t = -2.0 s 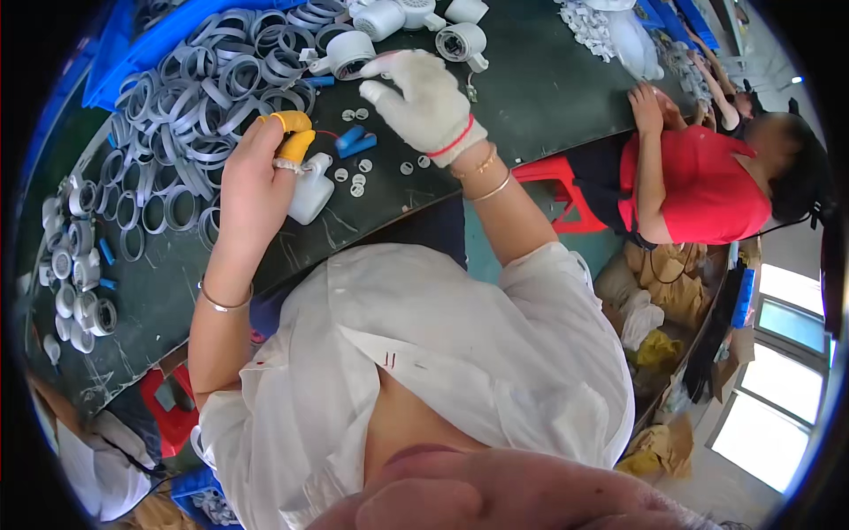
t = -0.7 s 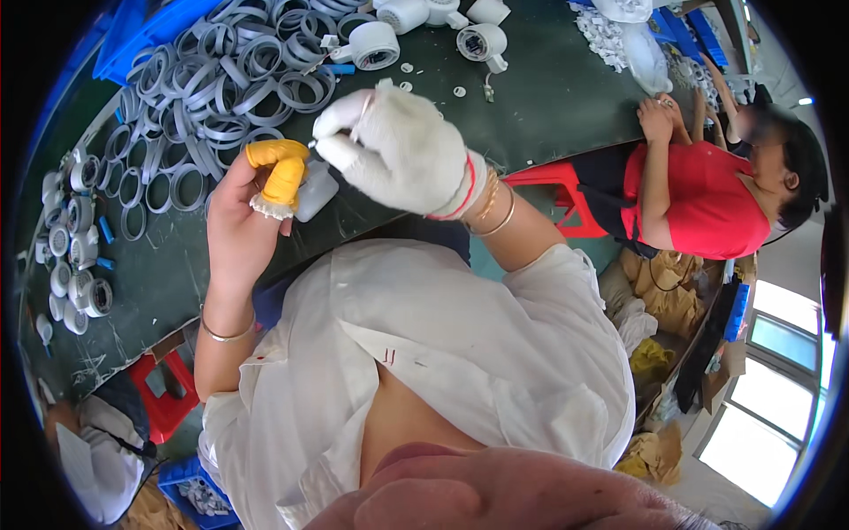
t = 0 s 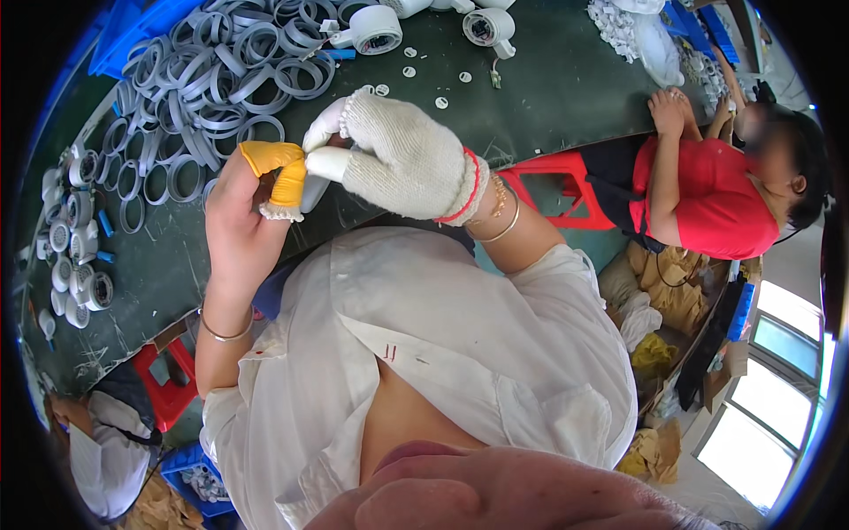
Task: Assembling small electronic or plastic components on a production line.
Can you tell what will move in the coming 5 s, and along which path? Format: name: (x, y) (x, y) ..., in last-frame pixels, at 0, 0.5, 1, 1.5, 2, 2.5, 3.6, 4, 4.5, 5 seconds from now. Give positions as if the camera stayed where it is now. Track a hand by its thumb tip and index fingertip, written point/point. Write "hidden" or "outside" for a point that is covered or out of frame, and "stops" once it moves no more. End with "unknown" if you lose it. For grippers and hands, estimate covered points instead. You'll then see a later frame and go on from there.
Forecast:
white plastic fan housing: (313, 191) (315, 185) (323, 206) (324, 216) (149, 247) (72, 272) hidden hidden hidden hidden
white plastic fan housing: (488, 26) (488, 26) (488, 26) (488, 26) (488, 26) (488, 26) (247, 229) (277, 195) (272, 165) (276, 170)
gray plastic ring: hidden hidden hidden hidden (255, 141) (255, 141) (281, 125) (289, 144) (286, 189) (284, 190)
left hand: (296, 178)/(291, 154) (291, 185)/(290, 151) (274, 181)/(284, 154) (290, 187)/(290, 165) (288, 201)/(271, 176) (45, 285)/(35, 279) (261, 244)/(225, 198) (279, 216)/(269, 173) (239, 192)/(259, 146) (308, 219)/(252, 152)
right hand: (323, 165)/(323, 146) (327, 163)/(332, 141) (322, 173)/(325, 155) (320, 180)/(326, 163) (314, 201)/(315, 183) (338, 145)/(335, 107) (320, 146)/(297, 146) (367, 131)/(327, 127) (319, 186)/(297, 171) (321, 195)/(313, 168)

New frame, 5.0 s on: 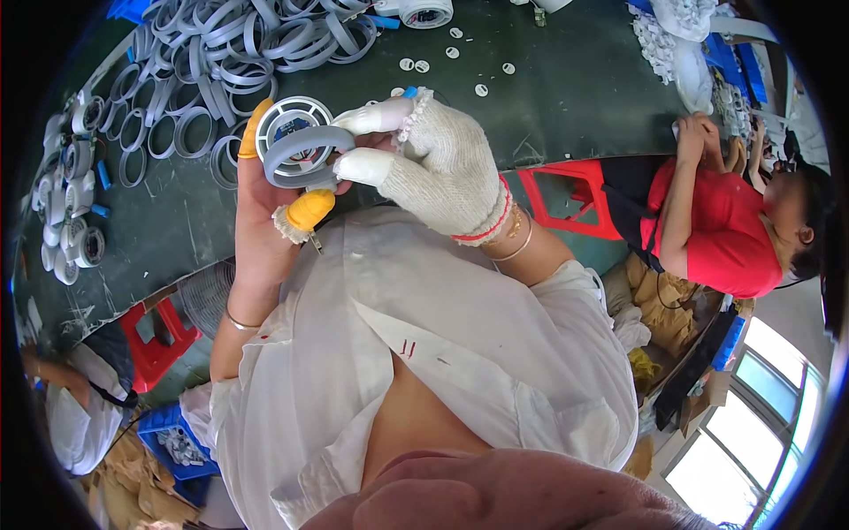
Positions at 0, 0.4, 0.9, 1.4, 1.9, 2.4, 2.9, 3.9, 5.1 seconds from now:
white plastic fan housing: (295, 134) (297, 144) (325, 194) (312, 180) (313, 139) (335, 161) hidden hidden hidden
white plastic fan housing: hidden hidden hidden hidden hidden hidden hidden (580, 19) (554, 25)
gray plastic ring: (309, 156) (308, 161) (325, 172) (337, 181) (330, 129) hidden hidden hidden hidden
blue cylindrical battery: (410, 93) (410, 93) (410, 93) (410, 93) (410, 93) (436, 179) hidden hidden hidden
left hand: (328, 191)/(274, 111) (330, 194)/(274, 118) (356, 232)/(321, 149) (252, 231)/(248, 205) (279, 140)/(283, 102) (343, 155)/(349, 122) (331, 162)/(348, 138) (320, 151)/(309, 127) (169, 131)/(141, 103)
right hand: (349, 168)/(342, 137) (350, 169)/(347, 130) (312, 200)/(319, 142) (341, 177)/(318, 137) (422, 127)/(417, 119) (408, 139)/(375, 75) (377, 166)/(374, 140) (352, 152)/(358, 131) (536, 24)/(554, 16)

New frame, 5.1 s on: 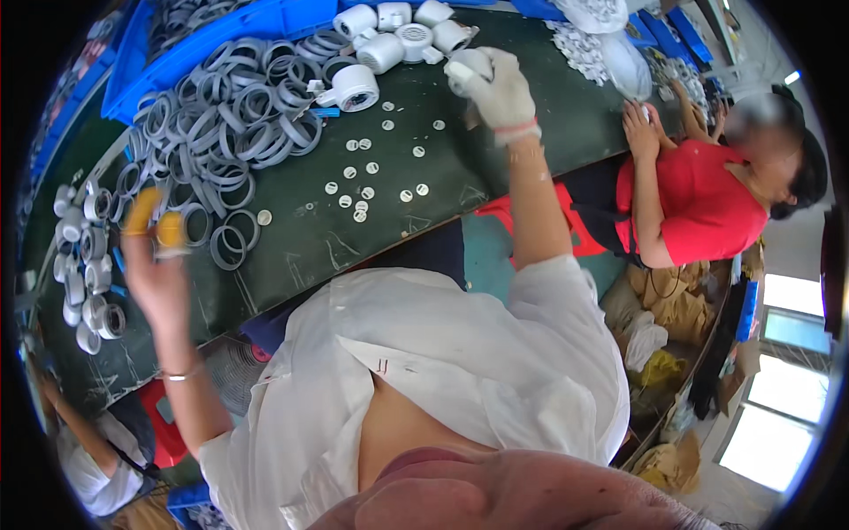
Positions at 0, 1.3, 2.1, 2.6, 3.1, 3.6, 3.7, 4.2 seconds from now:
white plastic fan housing: (468, 70) (293, 252) (292, 311) (223, 345) (308, 241) (311, 203) (308, 204) (306, 216)
gray plastic ring: hidden hidden (237, 236) (235, 258) (310, 209) (312, 227) (312, 229) (307, 233)
left hand: (170, 226)/(142, 201) (311, 256)/(300, 218) (331, 339)/(306, 275) (271, 361)/(225, 310) (311, 253)/(296, 195) (326, 258)/(278, 189) (327, 261)/(274, 191) (327, 264)/(273, 197)
right hand: (452, 76)/(471, 60) (322, 112)/(318, 90) (257, 256)/(247, 242) (276, 255)/(260, 256) (353, 233)/(341, 211) (345, 229)/(340, 204) (343, 234)/(338, 209) (338, 239)/(332, 217)

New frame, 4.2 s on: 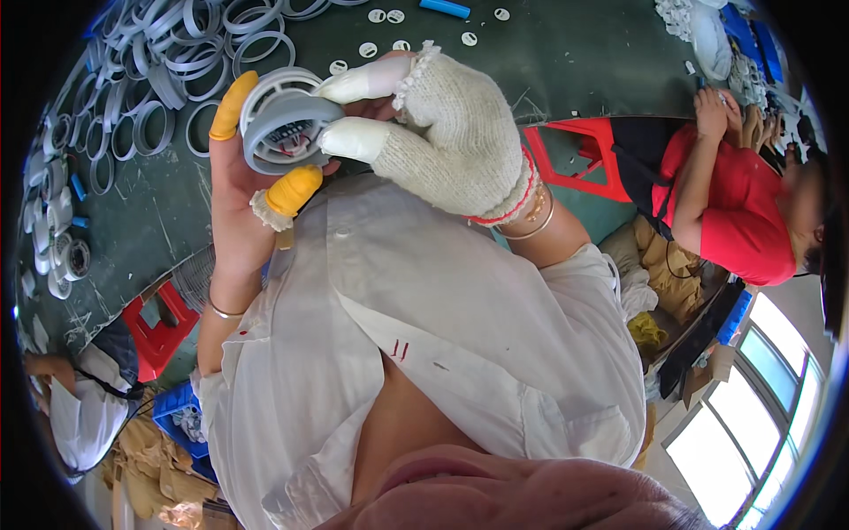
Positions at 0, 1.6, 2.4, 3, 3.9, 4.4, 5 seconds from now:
white plastic fan housing: (285, 117) (326, 155) (332, 129) (314, 138) (319, 137) (320, 150) (321, 166)
gray plastic ring: (293, 135) hidden (352, 124) (323, 118) hidden hidden hidden
left hand: (320, 176)/(255, 82) (360, 198)/(318, 112) (272, 192)/(257, 135) (256, 124)/(261, 79) (299, 163)/(311, 139) (266, 152)/(276, 113) (265, 146)/(254, 114)
right hand: (339, 146)/(334, 111) (302, 187)/(302, 116) (363, 51)/(322, 82) outside (347, 157)/(345, 149) (321, 145)/(315, 122) (304, 137)/(297, 111)

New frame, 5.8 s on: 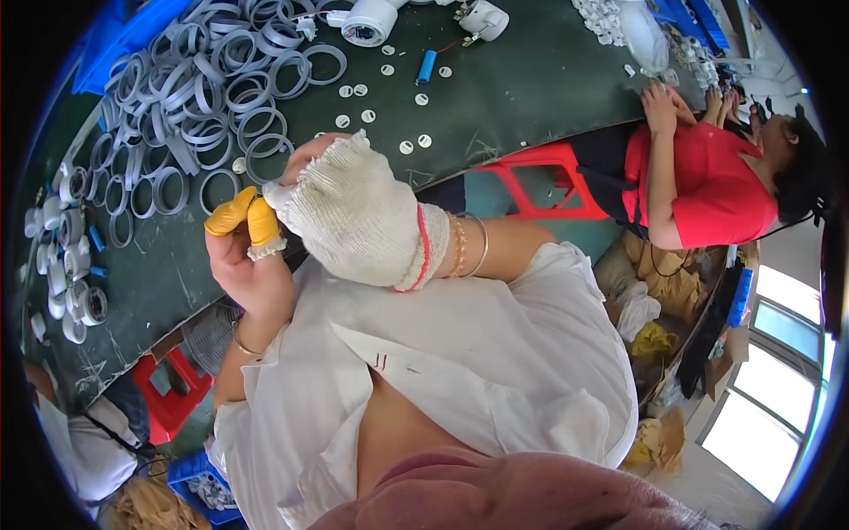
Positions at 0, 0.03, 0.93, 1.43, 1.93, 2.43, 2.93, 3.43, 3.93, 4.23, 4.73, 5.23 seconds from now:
white plastic fan housing: (486, 20) (486, 20) (512, 32) (238, 154) (271, 206) (299, 248) (276, 166) (283, 150) (293, 162) (272, 214) (43, 282) hidden
gray plastic ring: hidden hidden hidden hidden (326, 116) (306, 215) (295, 175) (290, 178) (307, 174) hidden hidden hidden
blue battery with red wire: (426, 66) (426, 66) (426, 66) (293, 259) hidden hidden hidden hidden hidden hidden hidden hidden
left hand: (268, 214)/(247, 197) (265, 213)/(244, 197) (92, 207)/(73, 190) (213, 181)/(212, 130) (290, 228)/(271, 166) (274, 275)/(267, 199) (216, 184)/(255, 141) (313, 206)/(265, 131) (324, 211)/(277, 137) (324, 242)/(290, 175) unknown
right hand: (304, 215)/(282, 191) (302, 215)/(278, 190) (511, 33)/(525, 27) (319, 141)/(319, 83) (370, 145)/(343, 138) (349, 215)/(312, 191) (331, 188)/(298, 171) (334, 171)/(319, 158) (308, 185)/(311, 126) (286, 221)/(271, 150) (369, 91)/(363, 73) outside

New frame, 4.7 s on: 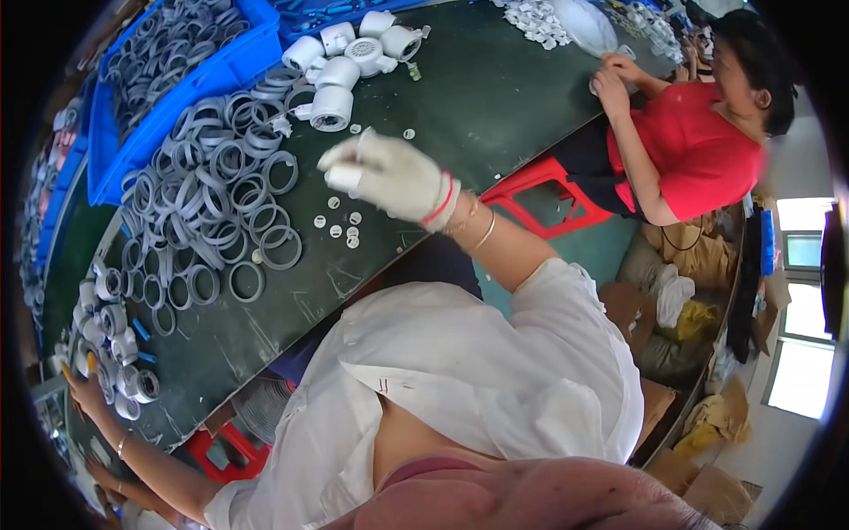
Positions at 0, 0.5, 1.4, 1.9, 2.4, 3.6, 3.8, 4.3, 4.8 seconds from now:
bunch of blue batteries: hidden hidden hidden outside (294, 168) (310, 121) stops
blue plastic tray of batteries: (332, 11) (332, 11) (332, 11) (332, 11) (332, 11) (332, 11) (332, 11) (332, 11) outside
left hand: (80, 355)/(60, 348) (165, 223)/(154, 182) (147, 109)/(142, 105) (144, 111)/(136, 113) (152, 90)/(146, 91) (162, 164)/(146, 157) (164, 163)/(150, 153) (160, 133)/(151, 126) outside
right hand: (343, 175)/(337, 159) (345, 17)/(355, 6) (303, 27)/(307, 9) (298, 10)/(305, 10) (325, 161)/(304, 148) (308, 62)/(292, 64) (299, 54)/(283, 52) (313, 133)/(282, 130) (391, 30)/(388, 25)

